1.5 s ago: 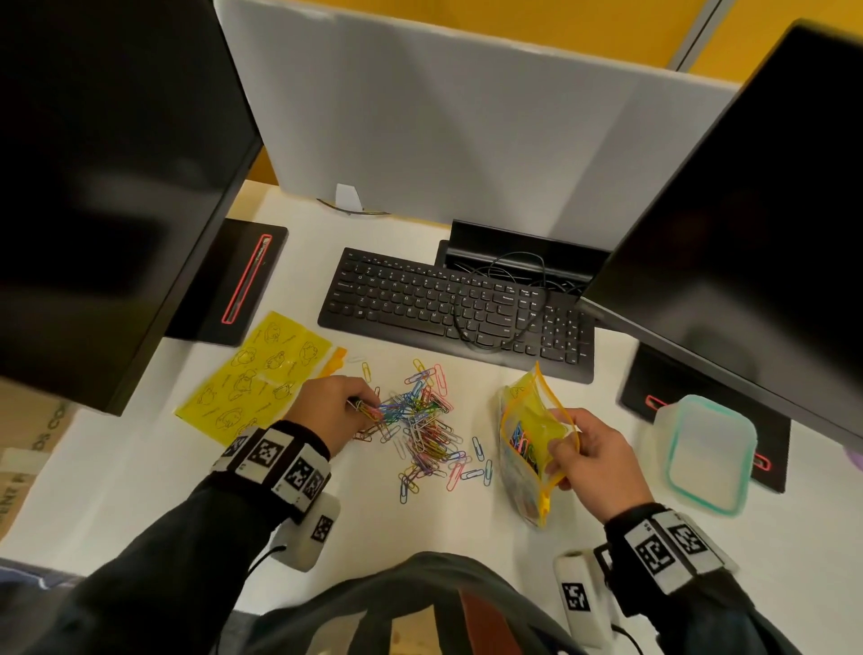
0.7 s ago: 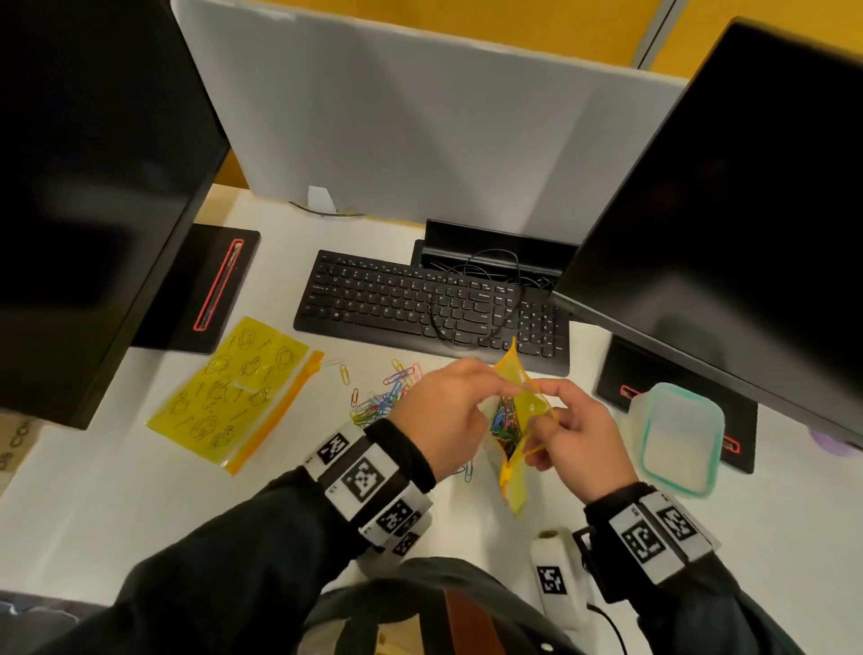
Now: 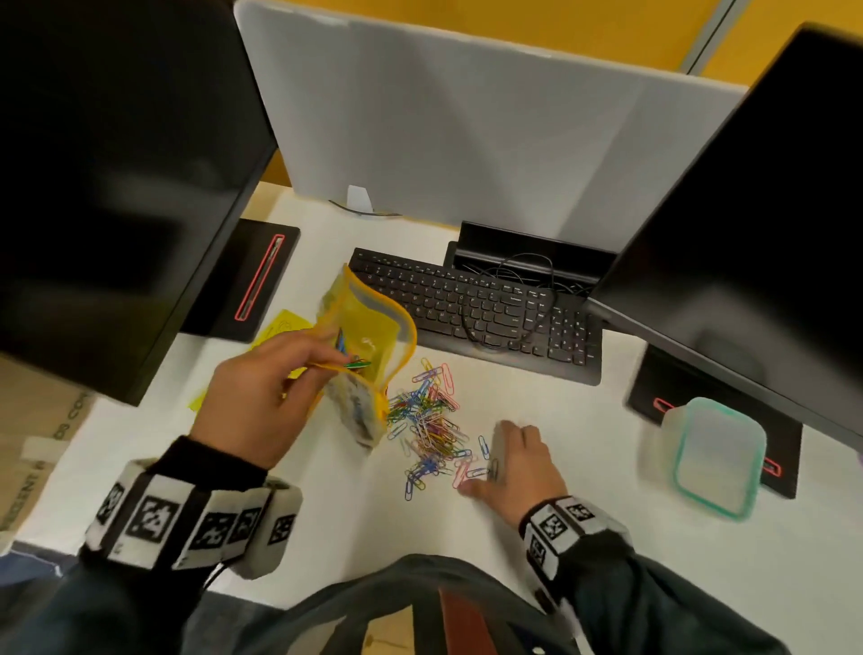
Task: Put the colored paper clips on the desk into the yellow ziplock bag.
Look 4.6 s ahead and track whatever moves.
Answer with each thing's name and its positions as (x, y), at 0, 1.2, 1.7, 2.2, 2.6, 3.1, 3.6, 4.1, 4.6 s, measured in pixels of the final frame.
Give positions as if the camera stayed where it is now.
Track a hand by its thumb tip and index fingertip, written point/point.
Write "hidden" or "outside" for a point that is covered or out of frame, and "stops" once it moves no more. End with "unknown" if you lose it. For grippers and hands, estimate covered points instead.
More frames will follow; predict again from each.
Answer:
yellow ziplock bag with paper clips: (361, 354) (368, 421) (370, 432) (352, 426) (358, 427) stops
left hand: (334, 368)/(349, 361) (339, 437)/(356, 433) (338, 444)/(348, 427) (318, 447)/(325, 434) (325, 445)/(336, 428) (336, 441)/(353, 429) (330, 443)/(339, 431) stops
right hand: (459, 485)/(497, 427) (474, 432)/(464, 425) (418, 384)/(401, 363) (427, 445)/(415, 394) (457, 420)/(448, 413) (376, 390)/(374, 372) (473, 492)/(467, 420) (431, 440)/(414, 413) (460, 425)/(456, 420)

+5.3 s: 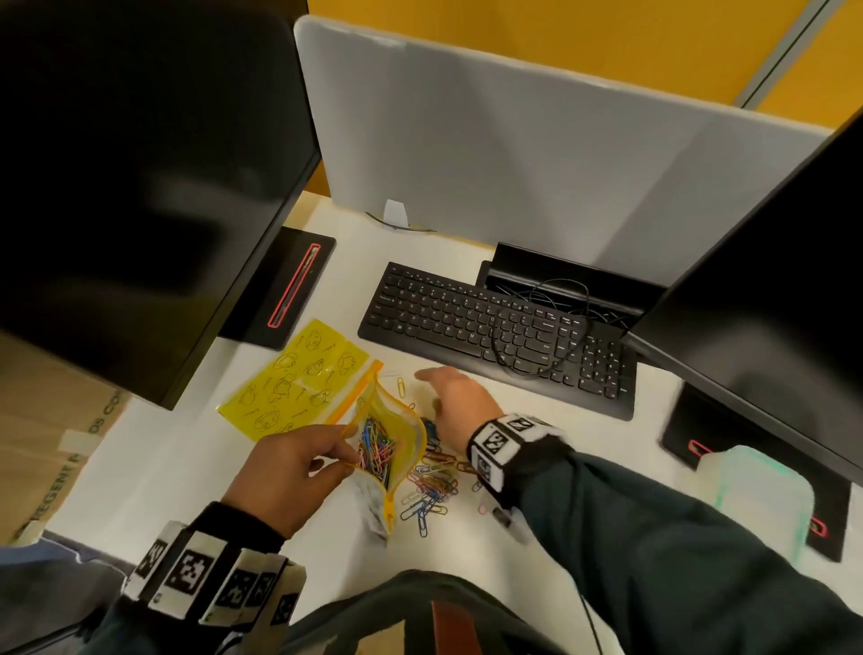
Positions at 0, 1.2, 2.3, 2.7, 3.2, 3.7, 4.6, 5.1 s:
yellow ziplock bag with paper clips: (384, 452) (388, 449) (392, 459) (393, 459) (395, 459) (394, 459) (371, 446) (362, 449)
pile of colored paper clips: (436, 481) (436, 481) (436, 481) (436, 481) (436, 481) (436, 481) (434, 459) (452, 444)
left hand: (352, 470)/(371, 463) (356, 466)/(372, 454) (364, 475)/(380, 467) (365, 471)/(376, 457) (366, 470)/(378, 457) (364, 473)/(380, 465) (333, 461)/(344, 446) (325, 455)/(337, 440)
right hand: (440, 406)/(418, 372) (500, 489)/(476, 442) (463, 435)/(461, 399) (466, 480)/(451, 459) (491, 457)/(481, 455) (426, 410)/(429, 374) (429, 539)/(410, 477) (393, 490)/(378, 446)

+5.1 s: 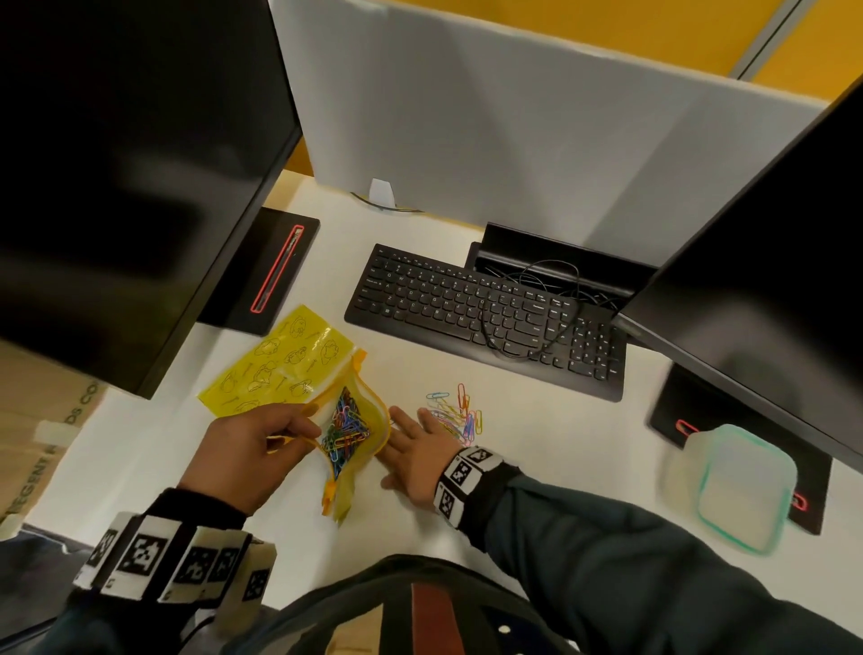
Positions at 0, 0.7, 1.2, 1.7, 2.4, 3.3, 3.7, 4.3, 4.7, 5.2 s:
yellow ziplock bag with paper clips: (349, 435) (363, 436) (364, 436) (360, 436) (365, 435) (366, 436) (367, 434) (361, 436) stops
left hand: (311, 442)/(323, 426) (332, 445)/(345, 432) (333, 442)/(346, 427) (330, 442)/(343, 424) (337, 445)/(350, 431) (334, 450)/(345, 437) (336, 447)/(346, 433) (327, 450)/(337, 438) (321, 451)/(330, 439) (320, 450)/(330, 434)
right hand: (383, 475)/(367, 432) (489, 430)/(440, 402) (470, 424)/(443, 399) (460, 424)/(418, 395) (440, 423)/(440, 410) (432, 432)/(397, 406) (483, 470)/(454, 398) (510, 446)/(506, 446) (462, 443)/(435, 401) (432, 416)/(423, 406)

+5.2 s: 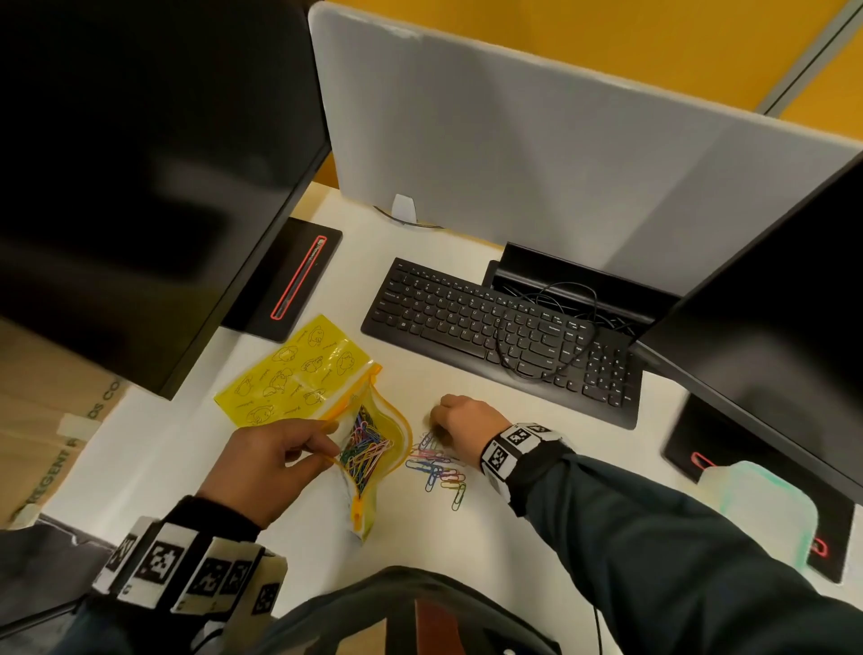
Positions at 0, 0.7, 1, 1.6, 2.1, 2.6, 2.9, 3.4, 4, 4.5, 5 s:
yellow ziplock bag with paper clips: (368, 450) (376, 450) (373, 449) (366, 448) (362, 448) (373, 448) (372, 470) (363, 450) (360, 447) (355, 457) (322, 453)
pile of colored paper clips: (438, 467) (438, 467) (438, 467) (438, 467) (422, 458) (419, 478) stops
left hand: (332, 462)/(343, 446) (343, 460)/(356, 443) (341, 463)/(355, 445) (328, 461)/(339, 451) (323, 458)/(335, 443) (339, 461)/(354, 447) (347, 462)/(365, 458) (322, 456)/(331, 445) (318, 456)/(328, 449) (320, 460)/(332, 453) (276, 455)/(294, 453)
right hand: (442, 433)/(434, 422) (443, 405)/(438, 400) (448, 376)/(436, 379) (455, 421)/(448, 416) (430, 437)/(422, 427) (430, 416)/(441, 410) (358, 429)/(363, 411) (442, 494)/(452, 448) (438, 451)/(440, 440) (363, 418)/(362, 408) (417, 476)/(389, 452)

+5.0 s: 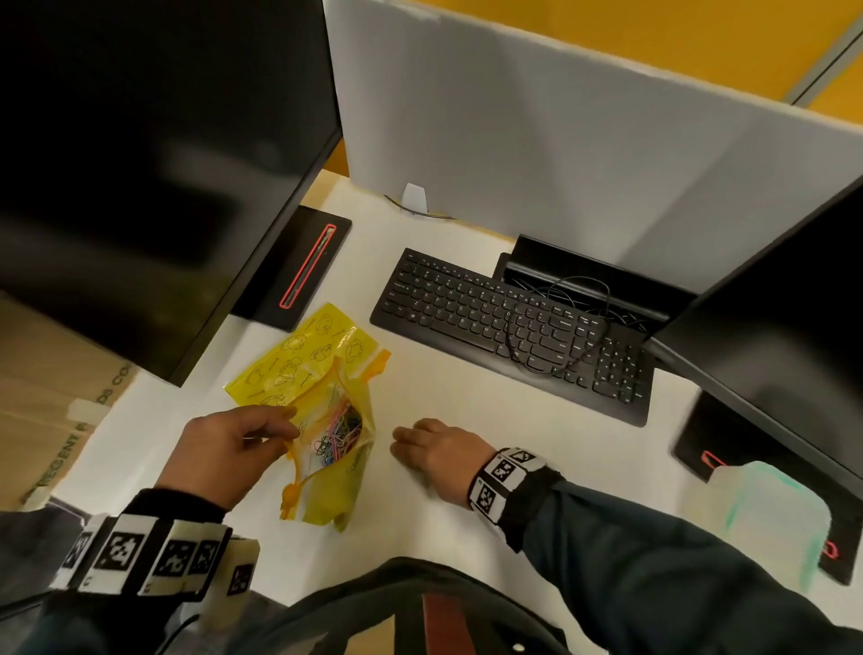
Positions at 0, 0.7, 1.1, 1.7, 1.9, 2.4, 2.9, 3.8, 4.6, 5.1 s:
yellow ziplock bag with paper clips: (332, 443) (354, 440) (354, 441) (358, 439) (356, 439) (354, 439) (356, 439) (357, 439) (361, 441) (364, 441)
pile of colored paper clips: (440, 474) (440, 474) (440, 474) (440, 474) (440, 474) (440, 474) (440, 474) (440, 474) (440, 474) (439, 449)
left hand: (286, 444)/(304, 443) (314, 443)/(331, 431) (315, 443)/(331, 446) (318, 442)/(334, 438) (317, 441)/(334, 434) (318, 441)/(339, 430) (319, 441)/(341, 433) (320, 440)/(342, 431) (321, 442)/(339, 442) (323, 441)/(338, 442)
right hand: (425, 468)/(397, 444) (474, 453)/(454, 438) (474, 439)/(448, 427) (474, 451)/(461, 432) (473, 449)/(462, 433) (467, 451)/(463, 449) (476, 448)/(468, 440) (471, 447)/(462, 432) (450, 455)/(437, 447) (426, 468)/(423, 454)

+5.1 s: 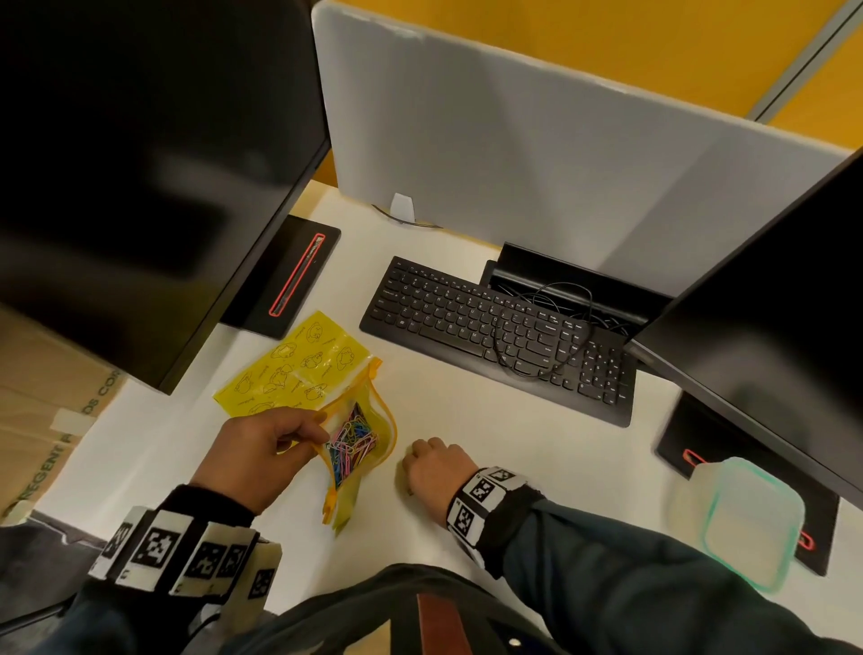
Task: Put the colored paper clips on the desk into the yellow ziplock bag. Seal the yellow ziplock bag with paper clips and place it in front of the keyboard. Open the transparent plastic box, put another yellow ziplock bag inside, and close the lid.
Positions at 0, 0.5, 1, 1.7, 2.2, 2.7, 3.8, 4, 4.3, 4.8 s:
yellow ziplock bag with paper clips: (355, 446) (369, 448) (379, 442) (385, 443) (395, 438) (446, 440) (490, 356) stops
pile of colored paper clips: (428, 450) (435, 420) hidden hidden hidden hidden hidden hidden hidden hidden
transparent plastic box with green-rimmed lid: (747, 521) (747, 521) (747, 521) (747, 521) (747, 521) (747, 521) (738, 513) (631, 507) (527, 490) (486, 487)
left hand: (314, 447)/(330, 446) (333, 455)/(352, 451) (343, 449)/(356, 439) (359, 456)/(364, 450) (380, 440)/(378, 433) (479, 491)/(479, 477) (478, 466)/(481, 461) (482, 473)/(488, 481) (491, 459)/(479, 468) (483, 416)/(452, 447)
right hand: (417, 472)/(414, 459) (428, 431)/(435, 431) (446, 431)/(451, 432) (449, 439)/(436, 427) (401, 488)/(441, 484) (491, 497)/(486, 507) (663, 496)/(700, 460) (580, 522)/(594, 465) (557, 507)/(560, 491) (499, 502)/(512, 509)

